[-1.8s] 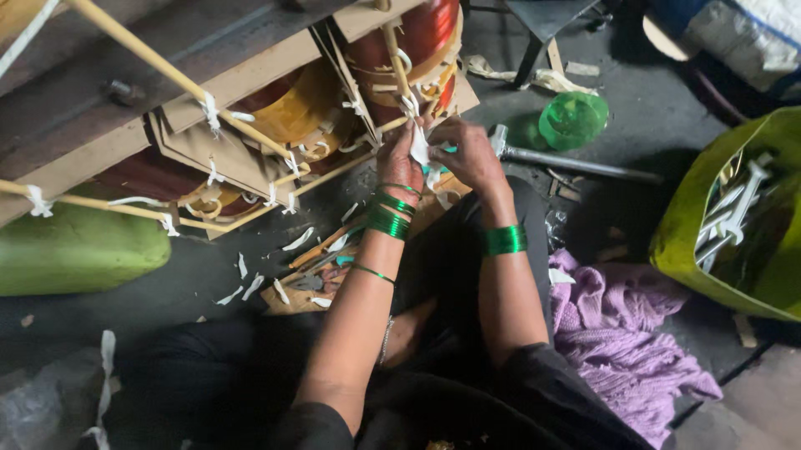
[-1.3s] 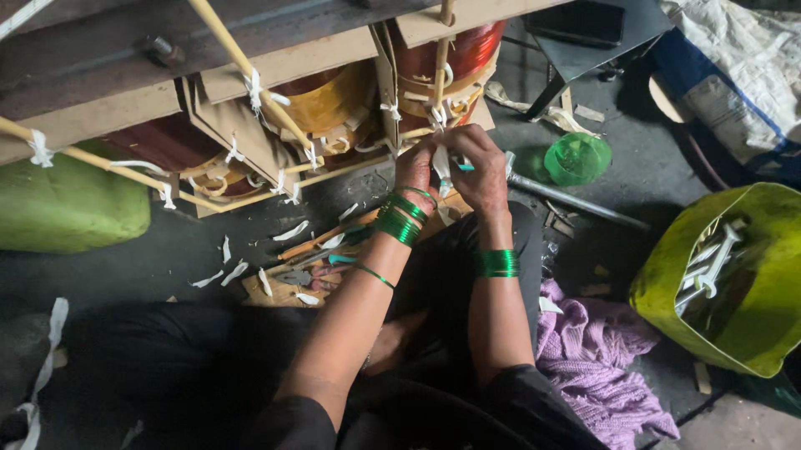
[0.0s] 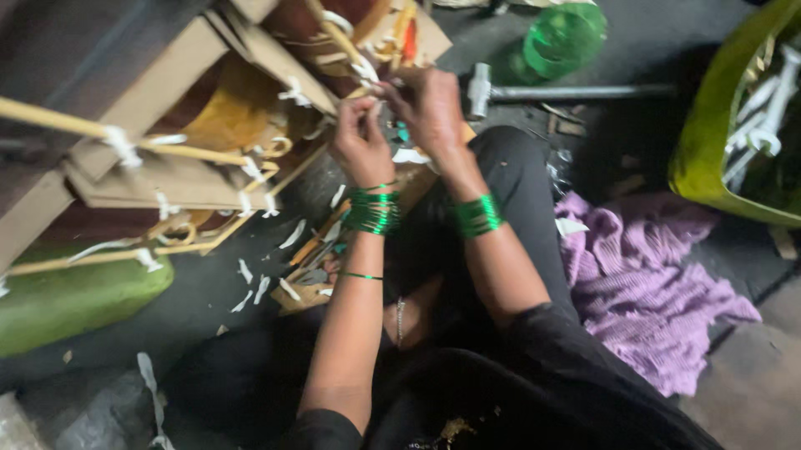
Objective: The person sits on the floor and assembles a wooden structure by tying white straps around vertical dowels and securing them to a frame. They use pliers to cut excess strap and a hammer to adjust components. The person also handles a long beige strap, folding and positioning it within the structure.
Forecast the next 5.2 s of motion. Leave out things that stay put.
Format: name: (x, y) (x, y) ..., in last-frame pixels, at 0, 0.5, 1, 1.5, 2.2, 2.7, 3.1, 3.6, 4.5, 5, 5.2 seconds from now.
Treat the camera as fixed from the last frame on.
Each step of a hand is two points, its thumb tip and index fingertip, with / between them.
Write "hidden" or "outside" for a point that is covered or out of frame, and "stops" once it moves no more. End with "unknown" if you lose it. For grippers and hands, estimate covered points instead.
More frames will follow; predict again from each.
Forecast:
white cloth strap: (377, 95) (385, 78) (378, 66) (368, 72) (387, 94) (435, 82) (421, 61) (433, 112) (413, 64) (436, 87) (432, 91)
teal-handled cutting pliers: (402, 130) (402, 130) (402, 130) (402, 130) (402, 130) (402, 130) (402, 130) (402, 130) (464, 76) (444, 57) (437, 54)
left hand: (372, 105)/(371, 101) (373, 116)/(372, 93) (373, 105)/(370, 103) (358, 80)/(360, 75) (381, 86)/(364, 47) (401, 109)/(396, 100) (393, 105)/(395, 101) (396, 74)/(405, 70) (408, 66)/(423, 62) (415, 61)/(433, 71) (415, 63)/(429, 76)
right hand: (373, 85)/(388, 90) (388, 29)/(382, 59) (378, 55)/(378, 80) (395, 91)/(380, 83) (385, 74)/(378, 71) (423, 66)/(414, 55) (403, 33)/(397, 22) (434, 123)/(429, 96) (470, 89)/(472, 67) (459, 78)/(444, 49) (450, 77)/(430, 44)

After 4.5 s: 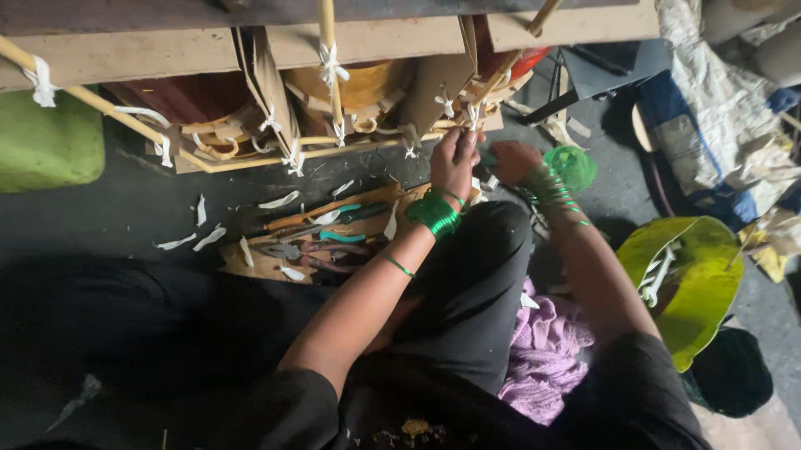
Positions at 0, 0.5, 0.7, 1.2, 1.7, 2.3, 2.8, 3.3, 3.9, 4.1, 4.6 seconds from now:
white cloth strap: (474, 131) (479, 156) (475, 157) (418, 149) (419, 171) (505, 146) (519, 65) (507, 42) (511, 37) (515, 42) (502, 56)
teal-handled cutting pliers: (488, 157) (501, 141) (500, 137) (489, 168) (370, 219) stops
left hand: (471, 130)/(481, 134) (476, 129)/(483, 145) (475, 131)/(480, 146) (420, 146)/(429, 158) (395, 154)/(398, 144) outside (474, 139)/(480, 131) (462, 60)/(461, 39) (469, 34)/(466, 25) (464, 22)/(471, 18) (481, 85)/(498, 62)
right hand: (483, 168)/(490, 154) (497, 160)/(493, 133) (493, 156)/(489, 124) (491, 183)/(489, 152) (425, 184)/(420, 165) outside (505, 97)/(510, 103) (500, 53)/(519, 46) (500, 61)/(511, 46) (498, 65)/(508, 36) (528, 79)/(527, 83)

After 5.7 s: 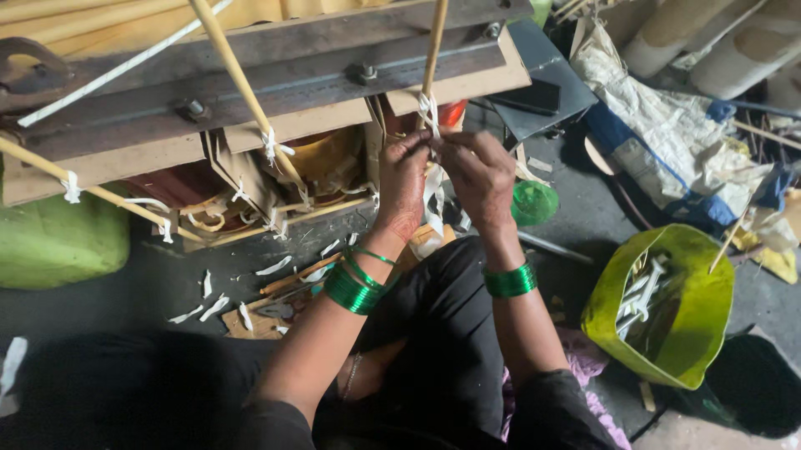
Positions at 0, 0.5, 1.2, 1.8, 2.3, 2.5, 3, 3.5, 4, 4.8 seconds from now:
white cloth strap: (433, 144) (434, 137) (435, 132) (433, 144) (437, 129) (432, 134) (424, 134) (428, 127) (440, 157) (452, 148)
left hand: (431, 144)/(441, 132) (423, 135)/(431, 139) (435, 150)/(429, 122) (408, 130)/(412, 142) (421, 160)/(419, 156) (417, 167)/(420, 160) (421, 148)/(417, 150) (415, 133)/(417, 120) (411, 150)/(411, 139) (414, 175)/(415, 165)
right hand: (436, 155)/(437, 137) (447, 127)/(438, 138) (443, 133)/(443, 130) (444, 147)/(447, 167) (483, 99)/(471, 121) (474, 75)/(455, 97) (443, 137)/(433, 129) (451, 138)/(435, 132) (459, 150)/(439, 139) (458, 105)/(460, 97)

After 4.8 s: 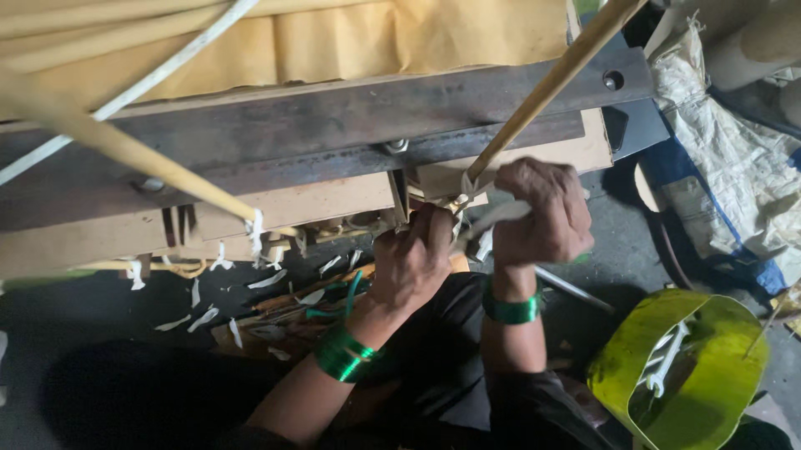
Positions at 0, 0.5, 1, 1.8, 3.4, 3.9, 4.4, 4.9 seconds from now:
white cloth strap: (491, 217) (506, 277) (495, 244) (477, 197) (344, 275) (365, 255) (450, 329) (380, 314)
teal-handled cutting pliers: (352, 296) (352, 296) (338, 291) (556, 241) (386, 333) (339, 348) stops
left hand: (437, 229)/(440, 220) (466, 225)/(469, 191) unknown
right hand: (510, 175)/(516, 166) (530, 243)/(532, 243) (371, 306)/(360, 285) (556, 235)/(558, 215) (424, 338)/(442, 326) (423, 236)/(416, 227) (491, 357)/(501, 341) (474, 355)/(472, 343)

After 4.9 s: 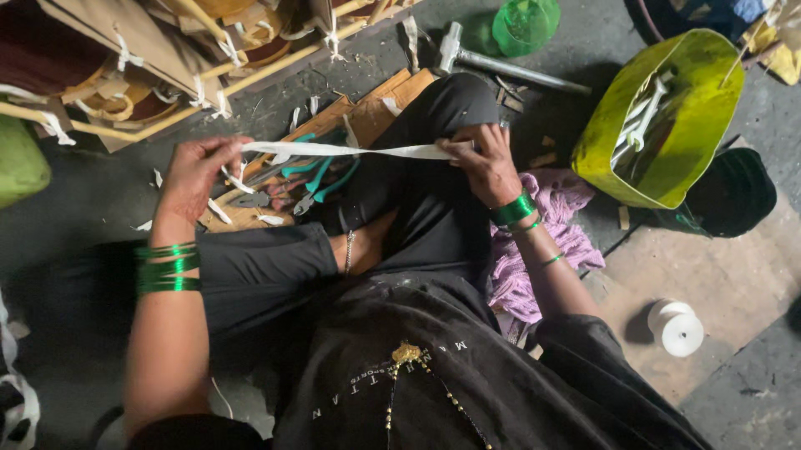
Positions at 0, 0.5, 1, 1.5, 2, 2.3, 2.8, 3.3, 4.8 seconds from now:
white cloth strap: (350, 150) (339, 142) (350, 153) (369, 159) (380, 153) (394, 152) (406, 153) (413, 154) (440, 158)
left hand: (238, 148)/(247, 145) (243, 138)/(245, 115) (274, 145)/(273, 151) (266, 129)/(278, 144) (324, 147)/(317, 125) (347, 153)/(345, 131) (369, 159)/(373, 137) (390, 163)/(395, 142) (429, 172)/(435, 141)
right hand: (455, 164)/(450, 148) (454, 174)/(440, 160) (451, 178)/(443, 159) (458, 179)/(448, 163) (457, 183)/(449, 162) (463, 186)/(456, 173) (455, 183)/(450, 169) (449, 181)/(433, 158) (441, 178)/(439, 155)

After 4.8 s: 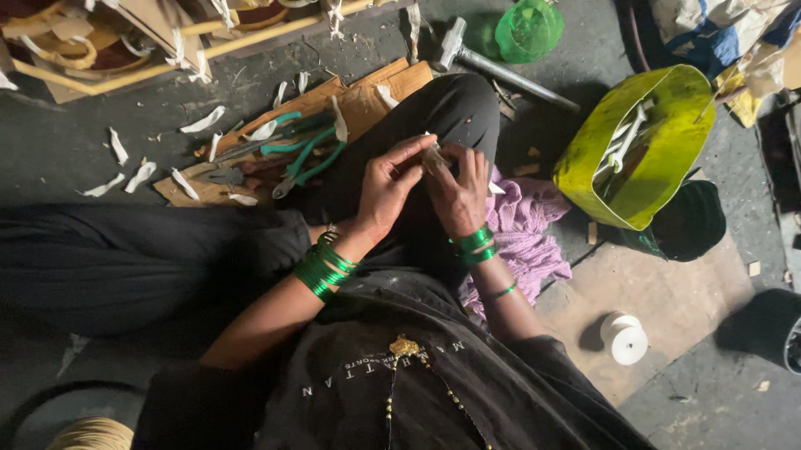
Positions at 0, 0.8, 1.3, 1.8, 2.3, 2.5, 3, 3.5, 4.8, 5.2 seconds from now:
white cloth strap: (433, 156) (439, 143) (448, 130) (449, 131) (454, 129) (452, 129) (455, 133) (456, 133) (453, 134) (444, 139)
left hand: (421, 170)/(431, 139) (437, 155)/(441, 128) (449, 146)/(457, 115) (454, 145)/(461, 109) (456, 146)/(464, 97) (454, 149)/(465, 100) (457, 147)/(468, 101) (458, 146)/(462, 83) (447, 150)/(452, 94) (437, 152)/(446, 106)
right hand: (431, 176)/(433, 153) (540, 59)/(544, 24) (526, 56)/(530, 15) (516, 136)/(529, 98) (484, 176)/(468, 128) (474, 160)/(459, 142) (496, 147)/(489, 118) (460, 127)/(488, 110) (471, 166)/(455, 149) (463, 177)/(452, 162)

